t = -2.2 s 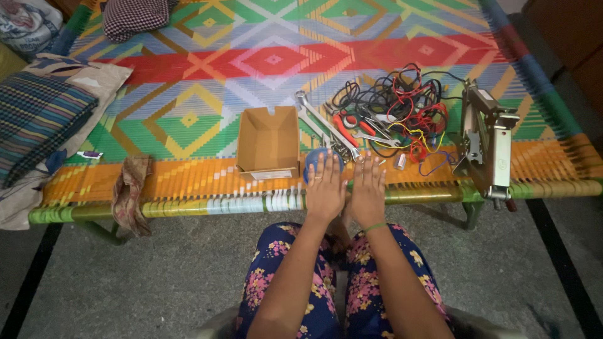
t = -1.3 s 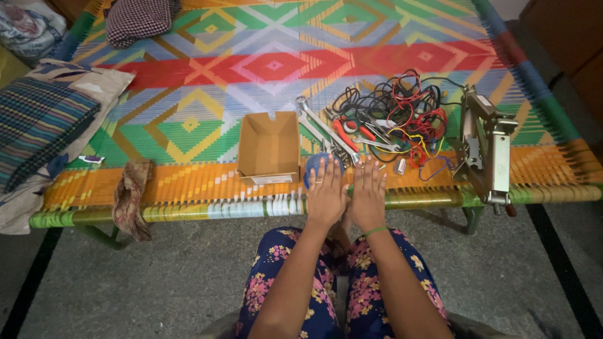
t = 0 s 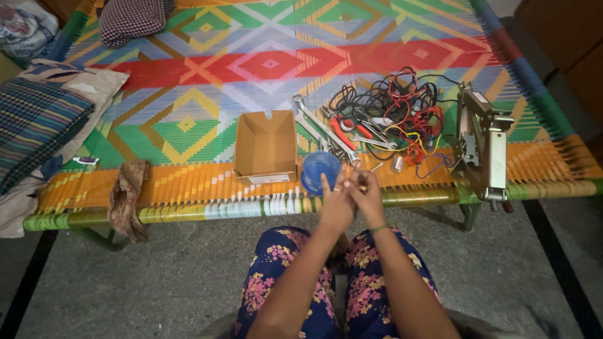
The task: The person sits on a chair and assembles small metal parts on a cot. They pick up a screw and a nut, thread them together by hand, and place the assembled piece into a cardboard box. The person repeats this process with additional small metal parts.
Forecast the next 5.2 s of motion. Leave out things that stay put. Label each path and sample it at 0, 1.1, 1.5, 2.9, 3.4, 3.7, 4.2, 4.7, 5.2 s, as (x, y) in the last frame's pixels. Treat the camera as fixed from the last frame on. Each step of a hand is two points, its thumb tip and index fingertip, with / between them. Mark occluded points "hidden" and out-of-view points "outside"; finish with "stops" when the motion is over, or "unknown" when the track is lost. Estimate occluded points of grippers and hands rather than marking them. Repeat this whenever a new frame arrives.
green-handled screwdriver: (369, 172) (369, 172) (366, 172) (375, 197) (325, 193) (334, 193) (327, 199) (345, 169) (256, 141)
left hand: (354, 195)/(361, 177) (356, 197)/(357, 172) (359, 196)/(358, 181) (352, 198)/(357, 199) (335, 202)/(330, 196) (342, 209)/(337, 202) (311, 189)/(321, 188) (328, 196)/(330, 190) (344, 198)/(343, 197)
right hand: (347, 184)/(356, 174) (343, 195)/(353, 165) (388, 172)/(389, 167) (409, 191)/(409, 191) (345, 219)/(341, 219) (341, 215)/(339, 216) (353, 209)/(355, 205) (370, 189)/(367, 191) (274, 161)/(269, 153)

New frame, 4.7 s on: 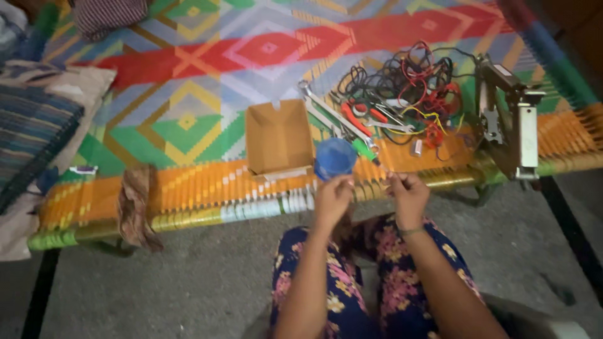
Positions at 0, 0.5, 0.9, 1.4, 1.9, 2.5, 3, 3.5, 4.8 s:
green-handled screwdriver: (370, 156) (275, 134) (259, 129) (261, 134) (273, 125) stops
open cardboard box: (279, 138) (279, 138) (279, 138) (279, 138) (279, 138) (279, 138) (279, 138) (263, 129) (259, 133)
round blue plastic container: (335, 159) (335, 159) (335, 159) (335, 159) (335, 159) (335, 159) (332, 160) (305, 156) (305, 152)
long metal bolt: hidden hidden hidden hidden hidden hidden hidden (382, 159) (344, 170)
left hand: (350, 184)/(350, 177) (365, 184)/(363, 182) (360, 181)/(359, 172) (364, 181)/(363, 175) (366, 192)/(363, 185) (363, 186)/(364, 182) (363, 186)/(351, 166) (341, 179)/(326, 163) (346, 174)/(345, 172)
right hand: (393, 174)/(390, 176) (292, 153)/(286, 145) (270, 152)/(268, 150) (276, 158)/(275, 157) (349, 124)/(348, 119) (345, 145)/(356, 142) (354, 140)/(360, 138) (383, 160)/(382, 159) (371, 161)/(372, 159)

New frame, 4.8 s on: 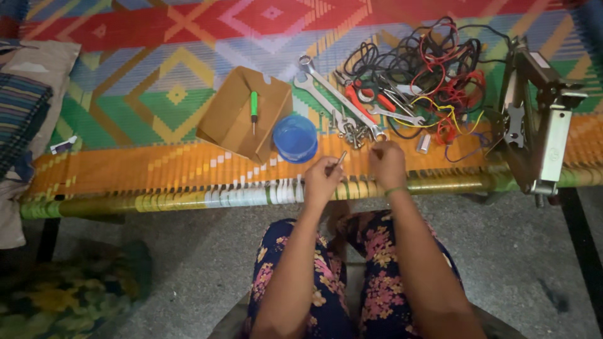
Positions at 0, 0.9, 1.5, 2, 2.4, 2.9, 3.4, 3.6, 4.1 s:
right hand: (371, 151)/(372, 150) (355, 160)/(352, 157) (355, 157)/(353, 159) (360, 147)/(363, 169) (356, 160)/(350, 153) (364, 146)/(362, 166) (356, 154)/(359, 165) (364, 148)/(362, 163) (360, 149)/(358, 162)

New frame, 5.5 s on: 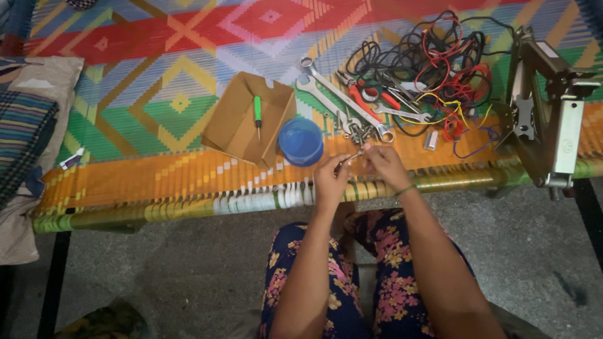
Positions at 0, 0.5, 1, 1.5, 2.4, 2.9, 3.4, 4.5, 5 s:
small metal nut: (360, 153) (363, 157) (350, 151) (347, 151) (345, 152) (345, 153) (346, 154) (343, 156) (351, 158)
right hand: (364, 146)/(363, 159) (368, 141)/(363, 158) (389, 135)/(357, 145) (387, 135)/(359, 151) (383, 133)/(364, 159) (388, 132)/(366, 162) (386, 135)/(357, 158) (383, 133)/(362, 155) (361, 145)/(354, 153)

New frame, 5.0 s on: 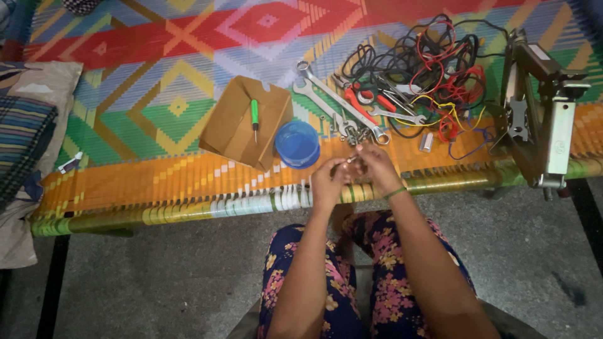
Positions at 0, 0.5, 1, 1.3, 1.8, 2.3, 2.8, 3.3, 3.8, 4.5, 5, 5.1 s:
left hand: (344, 168)/(344, 161) (339, 161)/(340, 154) (338, 163)/(339, 159) (333, 161)/(335, 158) (333, 162)/(335, 160) (332, 160)/(334, 157) (334, 161)/(336, 158) (333, 160)/(335, 158) (337, 162)/(340, 156) stops
right hand: (359, 147)/(352, 155) (354, 158)/(353, 155) (359, 151)/(350, 153) (382, 137)/(359, 155) (382, 137)/(357, 159) (384, 132)/(365, 160) (379, 140)/(353, 160) (377, 137)/(361, 159) (351, 160)/(348, 154) (348, 163)/(347, 158) (349, 161)/(348, 163) (349, 156)/(348, 163)

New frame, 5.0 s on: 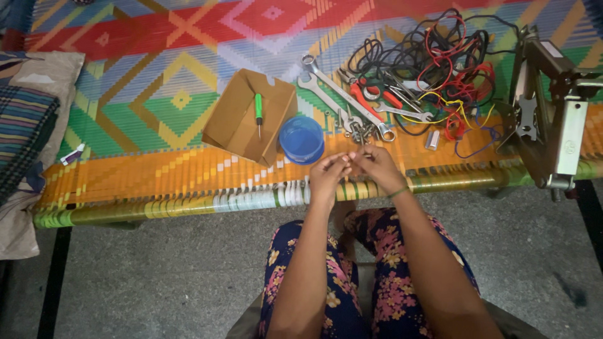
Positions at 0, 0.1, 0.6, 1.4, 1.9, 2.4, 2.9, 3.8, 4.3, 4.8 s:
long metal bolt: (356, 158) (355, 158) (358, 157) (359, 157) (358, 157) (351, 163) (335, 150) (280, 143) (253, 139) (253, 139)
small metal nut: (350, 157) (350, 157) (350, 158) (356, 159) (351, 158) hidden hidden hidden (253, 143) (253, 143)
left hand: (345, 158)/(347, 154) (344, 159)/(347, 154) (345, 157)/(347, 153) (351, 164)/(351, 158) (345, 160)/(347, 155) (347, 163)/(349, 156) (325, 156)/(323, 148) (243, 133)/(240, 133) (364, 139)/(363, 137) (377, 134)/(372, 121)
right hand: (355, 157)/(354, 159) (355, 152)/(354, 159) (355, 158)/(354, 158) (359, 157)/(358, 158) (356, 160)/(353, 157) (355, 162)/(355, 167) (383, 134)/(364, 146) (403, 129)/(379, 144) (432, 131)/(406, 139) (425, 134)/(400, 141)

